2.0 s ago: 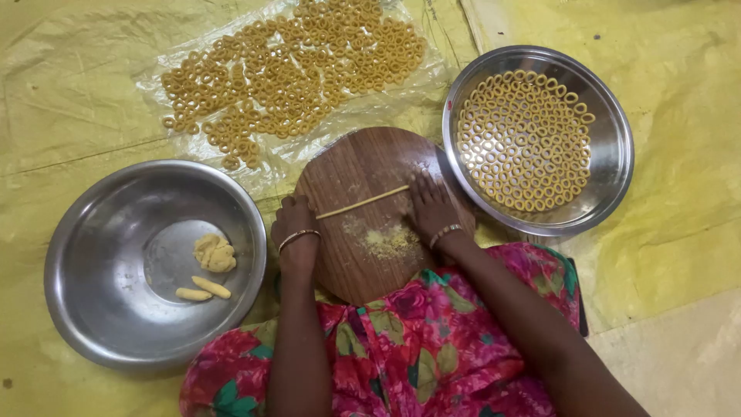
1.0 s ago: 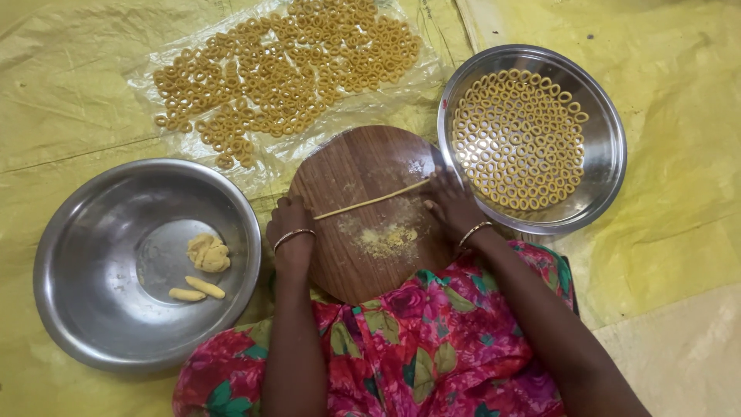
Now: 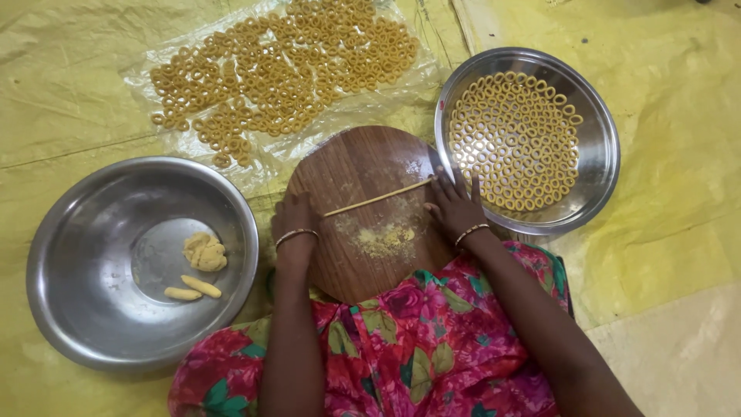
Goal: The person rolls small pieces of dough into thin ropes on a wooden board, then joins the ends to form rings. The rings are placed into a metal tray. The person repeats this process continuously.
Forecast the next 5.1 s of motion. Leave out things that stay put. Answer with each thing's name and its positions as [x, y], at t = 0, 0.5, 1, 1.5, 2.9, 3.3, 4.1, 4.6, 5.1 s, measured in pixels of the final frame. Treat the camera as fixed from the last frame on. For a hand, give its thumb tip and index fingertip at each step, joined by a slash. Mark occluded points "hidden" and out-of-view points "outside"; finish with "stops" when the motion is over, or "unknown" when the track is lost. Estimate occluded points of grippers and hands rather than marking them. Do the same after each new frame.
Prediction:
thin dough rope: [377, 198] [377, 200] [357, 201] [348, 199] [343, 193] [351, 208] [359, 203] stops
left hand: [316, 215]/[308, 201] [318, 215]/[319, 206] [293, 224]/[291, 220] [289, 225]/[291, 217] [294, 220]/[292, 210] [297, 219]/[293, 209] [298, 219]/[293, 211] [312, 232]/[290, 206] [309, 227]/[300, 217]
right hand: [429, 206]/[434, 178] [431, 179]/[429, 167] [419, 195]/[415, 184] [391, 199]/[396, 167] [378, 188]/[383, 156] [394, 222]/[398, 187] [371, 232]/[369, 195] [375, 222]/[367, 194] [409, 177]/[409, 172]

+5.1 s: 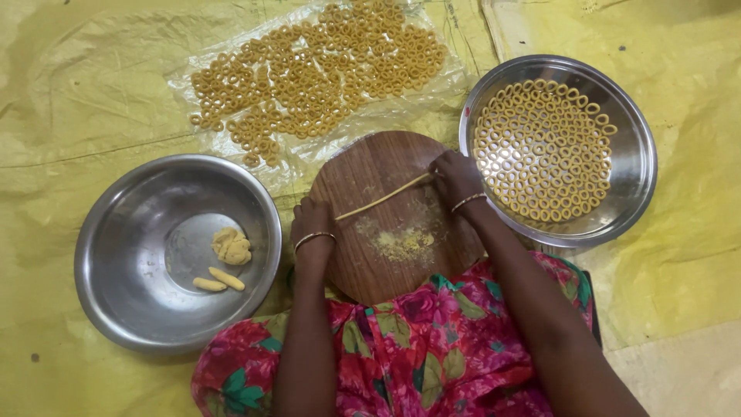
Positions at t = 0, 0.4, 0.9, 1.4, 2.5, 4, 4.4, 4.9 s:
thin dough rope: [384, 198] [386, 181] [393, 179] [409, 170] [423, 140] [433, 142] stops
small dough ring: hidden hidden hidden hidden hidden [379, 190] [391, 195] [394, 198]
left hand: [335, 224]/[327, 215] [330, 212]/[331, 210] [318, 200]/[315, 198] [366, 200]/[375, 205] [388, 191]/[388, 189] [372, 186]/[372, 184] [384, 189]/[384, 186] [387, 194]/[387, 194]
right hand: [434, 178]/[434, 173] [417, 184]/[416, 174] [346, 223]/[338, 213] [389, 232]/[386, 220] [399, 191]/[398, 189] [396, 200]/[396, 190] [399, 192]/[397, 188] [400, 190]/[398, 186]

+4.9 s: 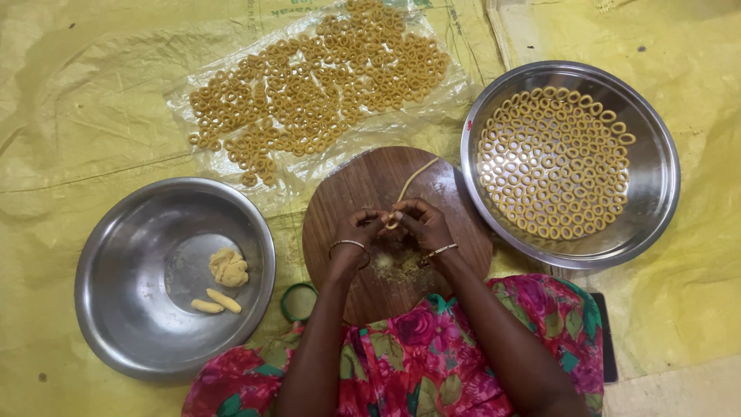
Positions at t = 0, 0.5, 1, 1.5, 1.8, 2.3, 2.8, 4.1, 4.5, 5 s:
thin dough rope: [411, 178] [411, 178] [411, 178] [399, 194] [404, 192] [403, 204] [408, 202] [415, 198] stops
small dough ring: [391, 222] [392, 222] [371, 216] [361, 220] [364, 221] [356, 218] [356, 218] hidden hidden hidden
left hand: [385, 218]/[386, 216] [382, 217]/[384, 213] [363, 212]/[360, 206] [355, 216]/[350, 208] [361, 218]/[364, 225] [385, 222]/[386, 219] [384, 215]/[387, 213] [371, 213]/[366, 210] [383, 213]/[383, 211] [385, 217]/[387, 215]
right hand: [397, 214]/[396, 209] [398, 215]/[396, 208] [396, 216]/[396, 207] [385, 235]/[382, 225] [394, 220]/[393, 208] [402, 235]/[401, 229] [401, 223]/[401, 217] [393, 234]/[392, 220] [395, 219]/[394, 213] [398, 216]/[396, 212]

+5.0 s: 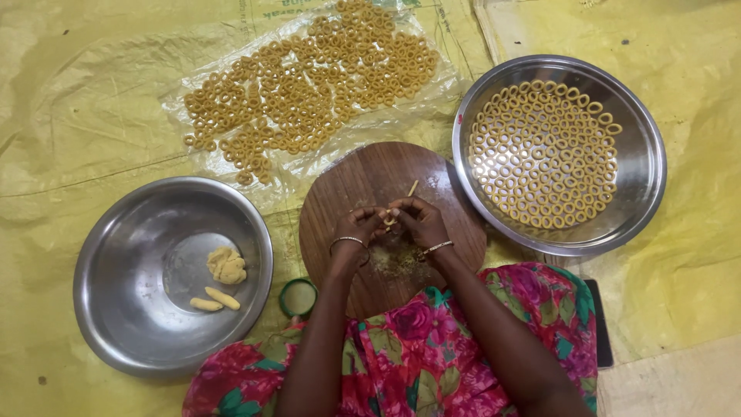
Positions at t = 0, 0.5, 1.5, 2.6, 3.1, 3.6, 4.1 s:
thin dough rope: [413, 188] [413, 188] [413, 188] [396, 204] [404, 203] [400, 210] [396, 217]
small dough ring: [390, 218] [387, 217] [378, 202] stops
left hand: [382, 213]/[384, 211] [380, 211]/[377, 204] [357, 199]/[355, 191] [379, 209]/[379, 208] [386, 217]/[384, 212] [386, 217]/[385, 214] [376, 216]/[375, 211]
right hand: [396, 212]/[393, 208] [394, 211]/[393, 207] [386, 240]/[382, 226] [397, 215]/[397, 210] [393, 217]/[393, 212] [397, 221]/[392, 208] [398, 216]/[400, 207]

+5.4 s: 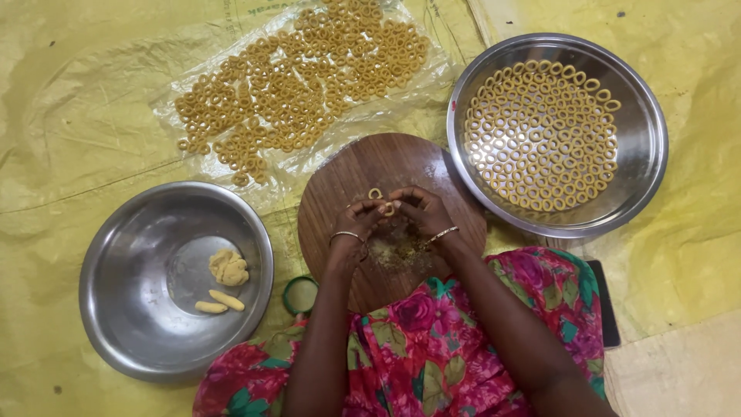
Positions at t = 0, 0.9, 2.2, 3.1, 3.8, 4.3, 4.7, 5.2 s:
small dough ring: hidden [349, 211] [382, 209] stops
left hand: [382, 209]/[383, 203] [368, 218]/[369, 215] [379, 206]/[379, 202] [376, 206]/[369, 202] [373, 201]/[373, 199] [382, 208]/[382, 204] [379, 207]/[378, 200] [375, 205]/[375, 197]
right hand: [398, 205]/[395, 198] [410, 194]/[415, 183] [387, 209]/[385, 202] [392, 209]/[388, 202] [396, 202]/[394, 192] [390, 208]/[391, 198] [389, 207]/[390, 195] [394, 202]/[391, 194]

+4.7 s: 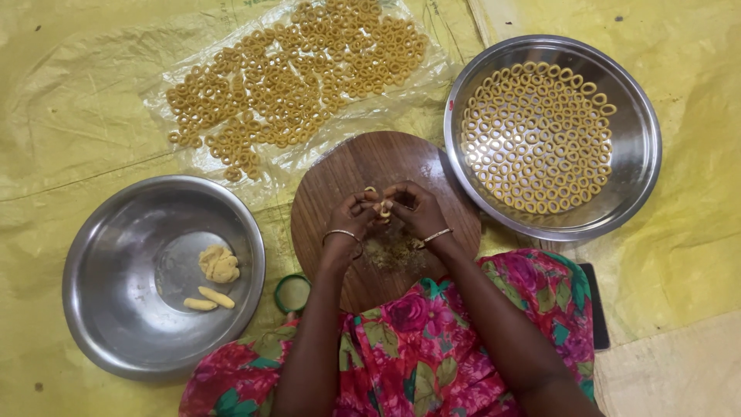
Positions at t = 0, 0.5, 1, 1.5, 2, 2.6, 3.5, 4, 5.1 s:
small dough ring: [384, 206] [381, 205] [379, 192] stops
small dough ring: [370, 191] [370, 191] [392, 189] [506, 173] [496, 173] hidden hidden hidden hidden
left hand: [377, 205]/[376, 197] [372, 202]/[373, 194] [378, 194]/[373, 182] [383, 194]/[379, 183] [386, 196]/[384, 183] [384, 195]/[383, 184] [377, 193]/[376, 185] [382, 194]/[381, 185] [383, 196]/[382, 186]
right hand: [387, 204]/[388, 193] [392, 199]/[389, 191] [399, 192]/[402, 187] [492, 170]/[495, 169] [490, 173]/[491, 172] [493, 172]/[491, 172] [397, 215]/[398, 207] [508, 177]/[508, 175] [501, 177]/[498, 180]

